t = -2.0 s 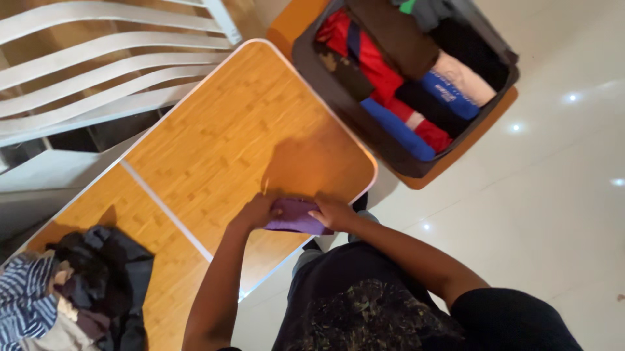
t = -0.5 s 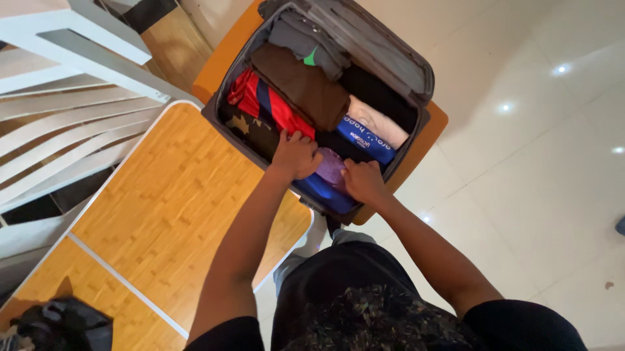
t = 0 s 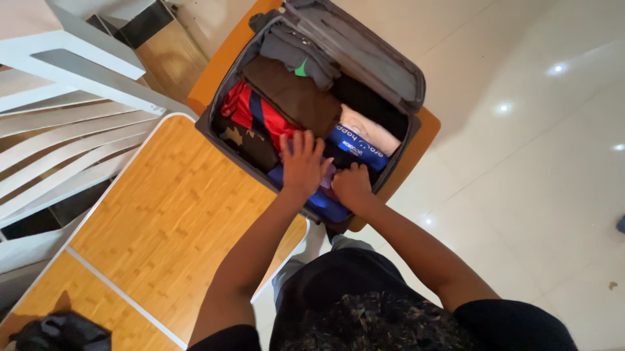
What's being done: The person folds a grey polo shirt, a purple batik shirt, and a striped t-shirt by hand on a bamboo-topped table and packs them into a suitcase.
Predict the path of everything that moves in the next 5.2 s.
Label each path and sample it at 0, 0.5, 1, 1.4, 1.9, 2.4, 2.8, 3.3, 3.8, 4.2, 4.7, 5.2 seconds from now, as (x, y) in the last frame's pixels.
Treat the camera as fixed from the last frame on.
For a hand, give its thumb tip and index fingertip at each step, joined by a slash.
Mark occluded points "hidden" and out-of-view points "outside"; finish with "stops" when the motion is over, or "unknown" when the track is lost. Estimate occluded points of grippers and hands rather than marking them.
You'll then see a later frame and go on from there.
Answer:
purple batik shirt: (327, 176) (325, 171) (324, 167) (312, 181) stops
left hand: (331, 159)/(321, 138) (328, 168)/(314, 145) (328, 174)/(310, 139) (264, 305)/(249, 288) outside outside outside outside outside outside outside outside
right hand: (334, 185)/(341, 182) (338, 192)/(338, 182) (339, 182)/(341, 175) (315, 234)/(309, 222) outside outside outside outside outside outside outside outside/(91, 336)

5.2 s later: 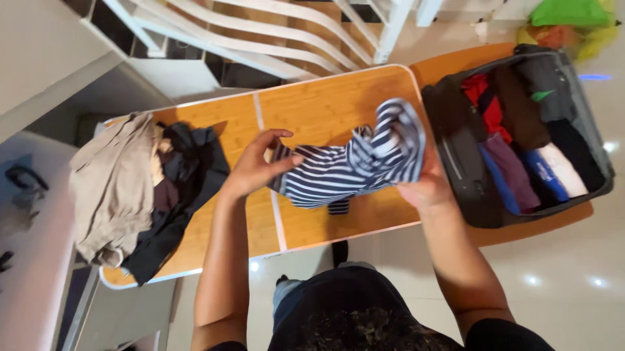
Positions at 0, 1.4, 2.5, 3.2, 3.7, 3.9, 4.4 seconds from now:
navy and white striped t-shirt: (353, 166) outside (329, 114) (320, 157) (328, 152) (325, 151) (324, 144)
right hand: (394, 175)/(400, 117) (481, 93)/(511, 84) (383, 164)/(378, 149) (387, 189)/(381, 174) (376, 147)/(372, 143) (363, 120)/(357, 112) (363, 109)/(359, 100)

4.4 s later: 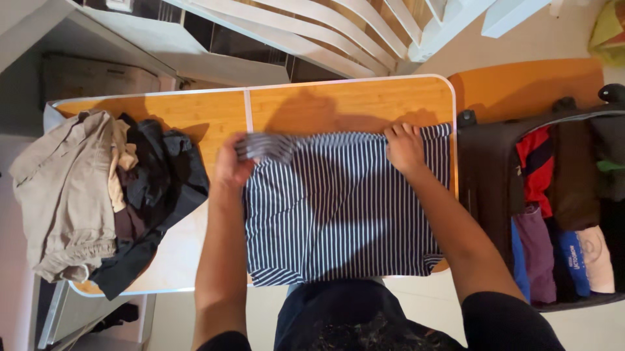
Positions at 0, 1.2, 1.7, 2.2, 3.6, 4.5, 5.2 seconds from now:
navy and white striped t-shirt: (337, 205) (335, 176) (328, 168) (328, 164) (336, 179) (331, 174) (334, 192)
left hand: (243, 134)/(250, 136) (291, 146)/(268, 121) (287, 149)/(272, 125) (317, 191)/(303, 169) (289, 260)/(267, 248) (287, 281)/(286, 275) (260, 295)/(247, 278)
right hand: (391, 145)/(388, 133) (385, 128)/(398, 104) (382, 135)/(393, 113) (337, 187)/(341, 164) (408, 239)/(417, 217) (440, 240)/(446, 242) (454, 239)/(454, 228)

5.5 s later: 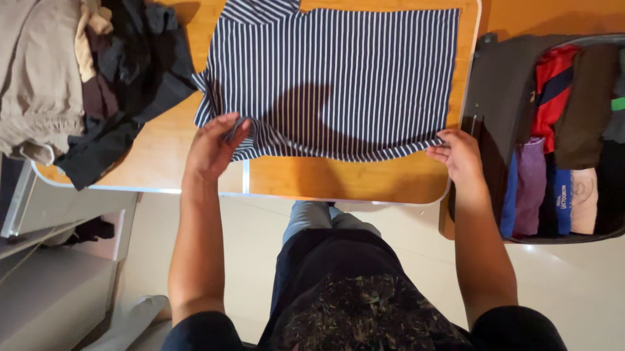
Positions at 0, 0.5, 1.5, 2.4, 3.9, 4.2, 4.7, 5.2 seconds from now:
navy and white striped t-shirt: (332, 86) (336, 81) (340, 81) (334, 98) (323, 76) (318, 77) (324, 76) (323, 83)
left hand: (229, 122)/(233, 119) (254, 67)/(256, 61) (250, 67)/(239, 63) (222, 142)/(218, 140) (230, 84)/(231, 74) (224, 122)/(224, 115) outside outside
right hand: (446, 133)/(442, 134) (441, 102)/(439, 106) (441, 106)/(452, 105) (441, 154)/(447, 152) (280, 95)/(282, 94) (286, 134)/(283, 126) (405, 38)/(398, 18) (420, 25)/(415, 12)

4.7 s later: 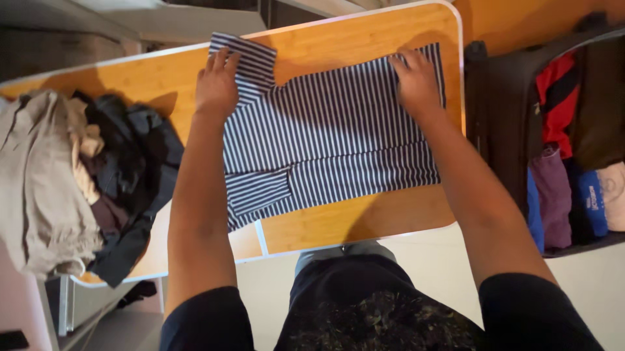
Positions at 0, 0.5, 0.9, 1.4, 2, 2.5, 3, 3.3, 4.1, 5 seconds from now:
navy and white striped t-shirt: (327, 137) (327, 142) (328, 146) (322, 168) (321, 171) (325, 173) (326, 166) (325, 174) (327, 176) (354, 175)
left hand: (228, 81)/(235, 57) (225, 58)/(233, 41) (234, 84)/(229, 70) (242, 200)/(239, 201) (266, 222)/(261, 220) (258, 163)/(252, 157) (283, 165)/(264, 148) (282, 169)/(262, 147) (314, 173)/(285, 157) (355, 231)/(350, 229)
right hand: (404, 81)/(392, 63) (418, 63)/(410, 51) (428, 89)/(425, 83) (429, 162)/(423, 156) (431, 170)/(428, 163) (433, 177)/(432, 165) (405, 150)/(408, 132) (400, 164)/(409, 141) (431, 183)/(442, 161) (407, 269)/(404, 258)

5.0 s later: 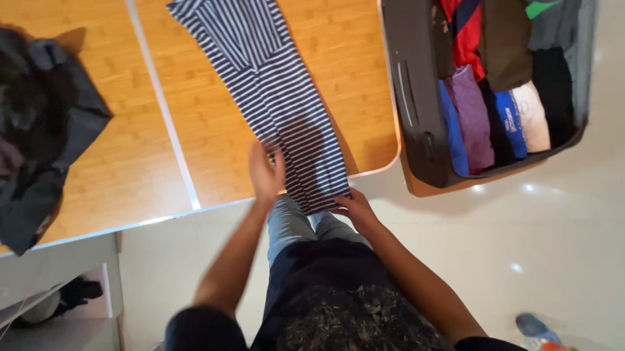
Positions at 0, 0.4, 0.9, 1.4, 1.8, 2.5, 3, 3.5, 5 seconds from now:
navy and white striped t-shirt: (275, 98) (268, 106) (272, 132) (284, 168) (283, 170) (254, 112) (248, 97) (253, 101) (252, 137)
left hand: (277, 150)/(272, 149) (283, 204)/(289, 196) (297, 225)/(275, 212) (307, 256)/(307, 241) (300, 273)/(302, 260) (247, 153)/(245, 151) (262, 161)/(253, 141) (271, 179)/(255, 156) (217, 140)/(211, 137)
right hand: (337, 198)/(335, 191) (313, 212)/(309, 202) (322, 220)/(322, 211) (340, 243)/(337, 228) (345, 246)/(336, 237) (297, 140)/(296, 132) (279, 152)/(272, 133) (289, 168)/(288, 144) (286, 119)/(288, 108)

